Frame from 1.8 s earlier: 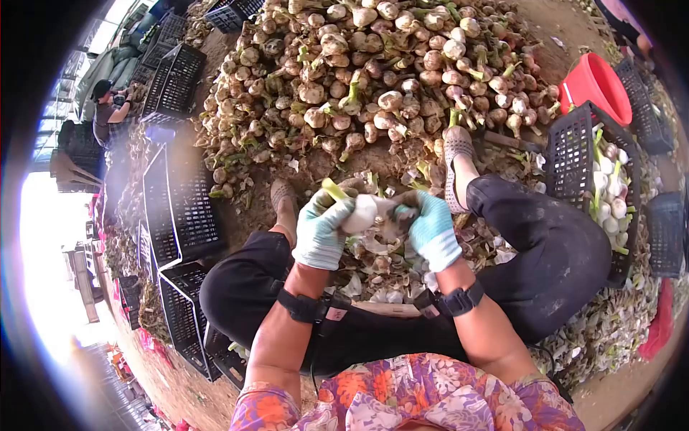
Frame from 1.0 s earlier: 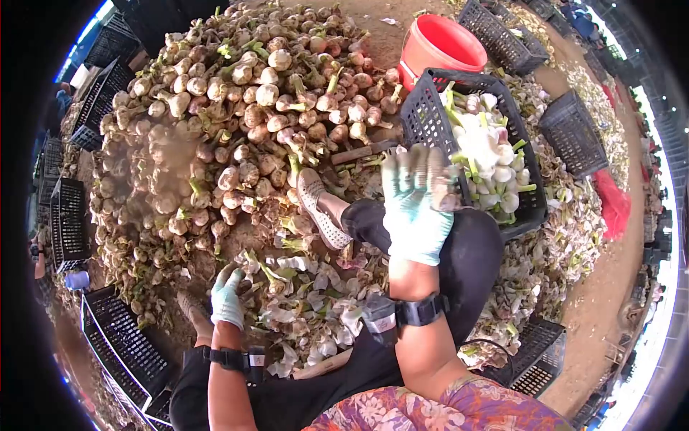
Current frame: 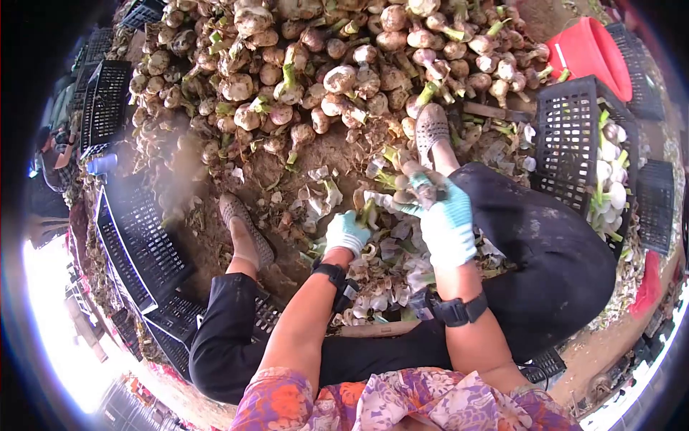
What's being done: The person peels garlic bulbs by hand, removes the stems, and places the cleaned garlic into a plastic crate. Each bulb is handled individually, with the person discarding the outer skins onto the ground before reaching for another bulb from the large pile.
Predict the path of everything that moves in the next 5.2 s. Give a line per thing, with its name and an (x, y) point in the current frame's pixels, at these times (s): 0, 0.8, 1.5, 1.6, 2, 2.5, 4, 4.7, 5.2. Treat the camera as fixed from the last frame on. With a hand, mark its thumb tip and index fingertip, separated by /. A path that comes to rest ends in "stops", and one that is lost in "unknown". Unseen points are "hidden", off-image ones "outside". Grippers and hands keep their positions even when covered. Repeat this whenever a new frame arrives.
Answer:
garlic bulb with green stem: hidden (330, 304) (292, 296) (299, 289) (268, 296) (249, 321) (197, 368) hidden hidden
small peeling knife: (424, 191) (345, 281) (338, 285) (336, 286) (321, 319) (331, 265) (289, 404) (329, 258) (330, 233)
left hand: (372, 225)/(355, 218) (342, 320)/(327, 276) (262, 284)/(292, 261) (274, 295)/(281, 258) (247, 288)/(263, 264) (224, 314)/(239, 293) (156, 368)/(177, 360) (210, 152)/(199, 158) (231, 202)/(248, 193)
right hand: (415, 182)/(408, 171) (343, 282)/(341, 276) (342, 294)/(320, 289) (337, 283)/(320, 274) (307, 315)/(293, 302) (334, 262)/(323, 246) (285, 397)/(272, 395) (334, 256)/(318, 244) (322, 230)/(307, 217)

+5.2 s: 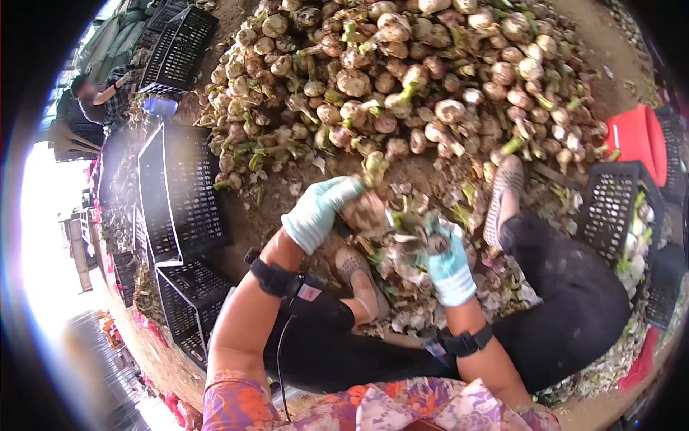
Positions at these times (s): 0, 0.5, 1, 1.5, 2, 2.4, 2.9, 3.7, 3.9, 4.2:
garlic bulb with green stem: (364, 209) (380, 321) (371, 321) (361, 312) (341, 331) (332, 292) (304, 285) hidden hidden hidden
garlic bulb with green stem: (328, 114) (328, 114) (328, 114) (328, 114) (328, 114) (328, 114) (328, 114) (328, 114) (328, 114) (345, 160)
small peeling knife: (436, 241) (416, 317) (428, 313) (414, 337) (420, 290) (383, 287) (340, 296) (396, 260) (405, 251) (424, 236)
left hand: (358, 185)/(365, 183) (396, 345)/(397, 290) (343, 320)/(378, 287) (341, 301)/(350, 273) (335, 335)/(344, 296) (312, 282)/(319, 269) (267, 252)/(294, 252) (317, 131)/(320, 132) (324, 139)/(322, 137) (341, 164)/(335, 148)
right hand: (429, 237)/(419, 222) (413, 310)/(410, 301) (415, 308)/(406, 298) (405, 330)/(389, 321) (409, 278)/(404, 248) (386, 287)/(376, 283) (339, 294)/(324, 280) (401, 265)/(387, 244) (403, 251)/(393, 237) (420, 227)/(412, 208)

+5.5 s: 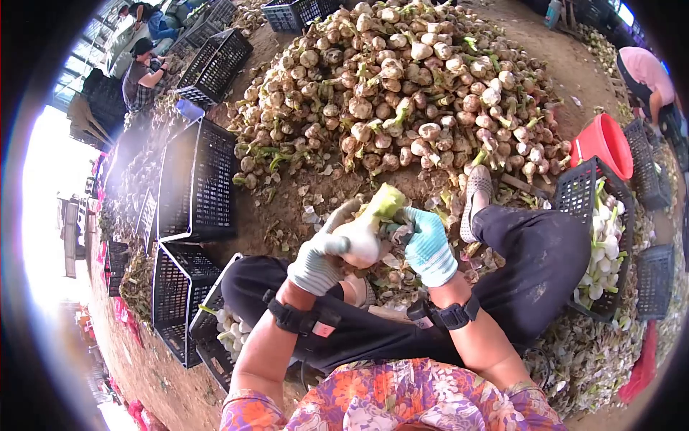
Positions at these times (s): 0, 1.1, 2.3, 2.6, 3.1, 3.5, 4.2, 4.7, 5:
garlic bulb with green stem: (358, 244) (334, 233) (274, 215) (300, 217) hidden hidden hidden hidden hidden
garlic bulb with green stem: (361, 131) (361, 131) (361, 131) (361, 131) (361, 131) (363, 153) (361, 219) stops
small peeling knife: (401, 234) (403, 225) (339, 293) (331, 243) (377, 232) (402, 200) (396, 214) (390, 227) (390, 218)
left hand: (344, 241)/(365, 206) (313, 224)/(332, 206) (235, 203)/(268, 200) (257, 190)/(285, 191) (299, 130)/(293, 126) (373, 141)/(370, 129) (386, 230)/(391, 200) (366, 243)/(372, 207) (354, 232)/(370, 193)
right hand: (394, 225)/(383, 216) (407, 193)/(400, 182) (354, 283)/(337, 279) (330, 239)/(321, 227) (383, 229)/(370, 218) (398, 195)/(392, 186) (399, 217)/(395, 218) (394, 225)/(392, 221) (382, 206)/(376, 205)

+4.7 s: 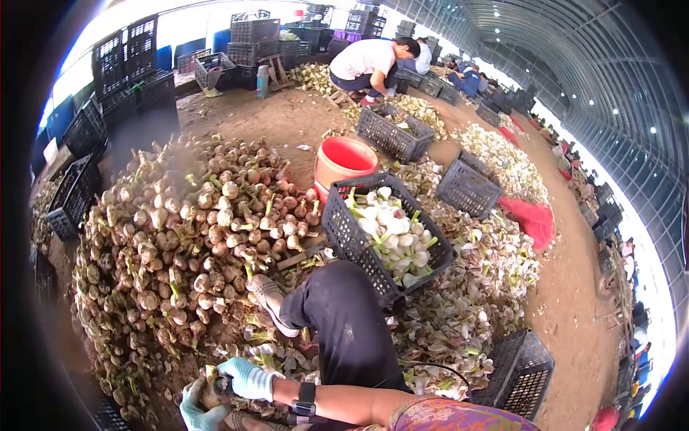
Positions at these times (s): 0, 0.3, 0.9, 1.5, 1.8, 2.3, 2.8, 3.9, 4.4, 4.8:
garlic bulb with green stem: (211, 394) (209, 393) (226, 386) (219, 385) (223, 386) (197, 369) (219, 364) (212, 384) (220, 391) (213, 387)
small peeling knife: (224, 384) (212, 381) (228, 386) (212, 387) (213, 380) (208, 382) (214, 353) (222, 379) (218, 389) (222, 375)
left hand: (220, 406)/(201, 381) (204, 407)/(190, 374) (215, 415)/(196, 382) (208, 418)/(187, 385) (178, 416)/(187, 382) (179, 394)/(165, 375) (186, 393)/(180, 377) (173, 399)/(175, 377) (180, 405)/(178, 378) (175, 397)/(171, 382)
right hand: (224, 380)/(222, 378) (200, 378)/(198, 380) (229, 384)/(213, 380) (205, 385)/(200, 380) (205, 380)/(201, 376) (201, 385)/(195, 381) (219, 350)/(207, 349) (204, 370)/(192, 363) (208, 397)/(197, 387) (220, 377)/(218, 373)

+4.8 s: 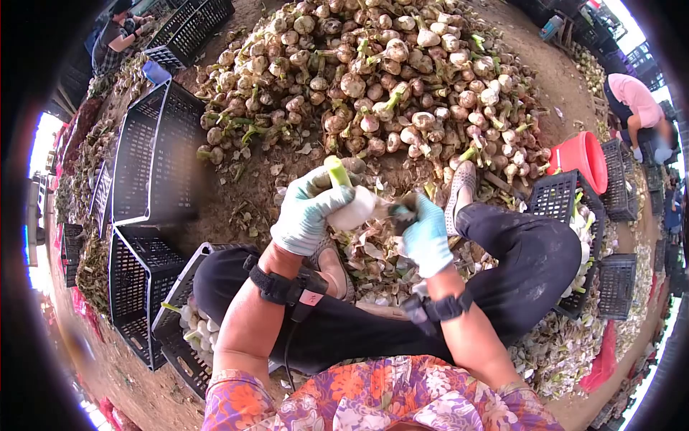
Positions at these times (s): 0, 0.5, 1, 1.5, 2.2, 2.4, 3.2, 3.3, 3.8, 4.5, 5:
garlic bulb with green stem: (352, 207) (340, 197) (133, 104) hidden hidden hidden hidden hidden hidden hidden hidden
garlic bulb with green stem: hidden hidden hidden (334, 125) (383, 214) (371, 218) (351, 193) (351, 196) (374, 236) (351, 207) (144, 98)
small peeling knife: (401, 213) (382, 215) (389, 221) (395, 206) (409, 219) (406, 227) (397, 231) (395, 233) (430, 213) (409, 221) (396, 218)
left hand: (348, 192)/(355, 173) (306, 156)/(337, 161) (145, 105)/(172, 84) (342, 134)/(325, 120) (397, 230)/(394, 189) (385, 235)/(383, 196) (330, 174)/(346, 170) (329, 175)/(348, 175) (374, 252)/(373, 194) (328, 177)/(342, 177) (219, 104)/(220, 102)
right hand: (396, 213)/(397, 208) (371, 212)/(367, 207) (383, 216)/(380, 216) (394, 201)/(387, 195) (413, 219)/(411, 206) (411, 228)/(399, 208) (394, 221)/(387, 208) (389, 223)/(380, 209) (440, 196)/(446, 181) (407, 221)/(408, 215) (393, 219)/(388, 205)

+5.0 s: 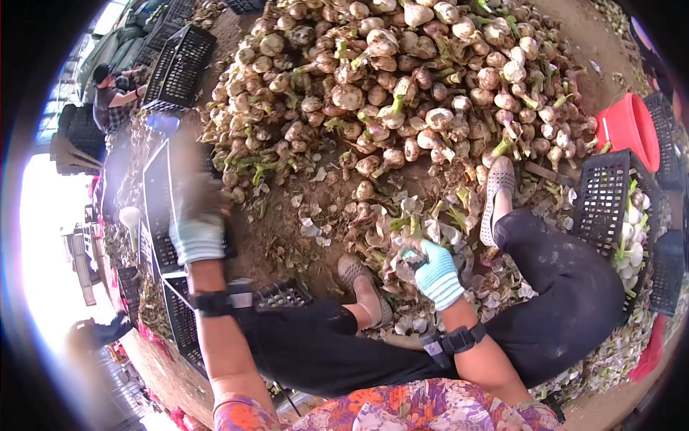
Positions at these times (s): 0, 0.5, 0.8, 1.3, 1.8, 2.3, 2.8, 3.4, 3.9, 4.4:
garlic bulb with green stem: hidden hidden (397, 234) (368, 300) (355, 275) (350, 273) (372, 303) (363, 288) (345, 301) (339, 305)
small peeling knife: (413, 259) (419, 247) (419, 249) (410, 296) (403, 291) (410, 301) (421, 303) (398, 311) (427, 277) hidden
left hand: (198, 190)/(202, 180) (368, 177)/(366, 158) (404, 248)/(395, 217) (377, 333)/(378, 274) (328, 264)/(362, 246) (355, 293)/(345, 242) (363, 323)/(379, 270) (364, 304)/(363, 259) (330, 284)/(354, 268) (334, 287)/(342, 255)
right hand: (410, 260)/(403, 245) (416, 246)/(408, 229) (417, 244)/(421, 236) (411, 289)/(407, 283) (391, 291)/(386, 276) (404, 286)/(401, 276) (412, 287)/(406, 269) (389, 304)/(388, 281) (417, 273)/(416, 246) (396, 312)/(374, 287)

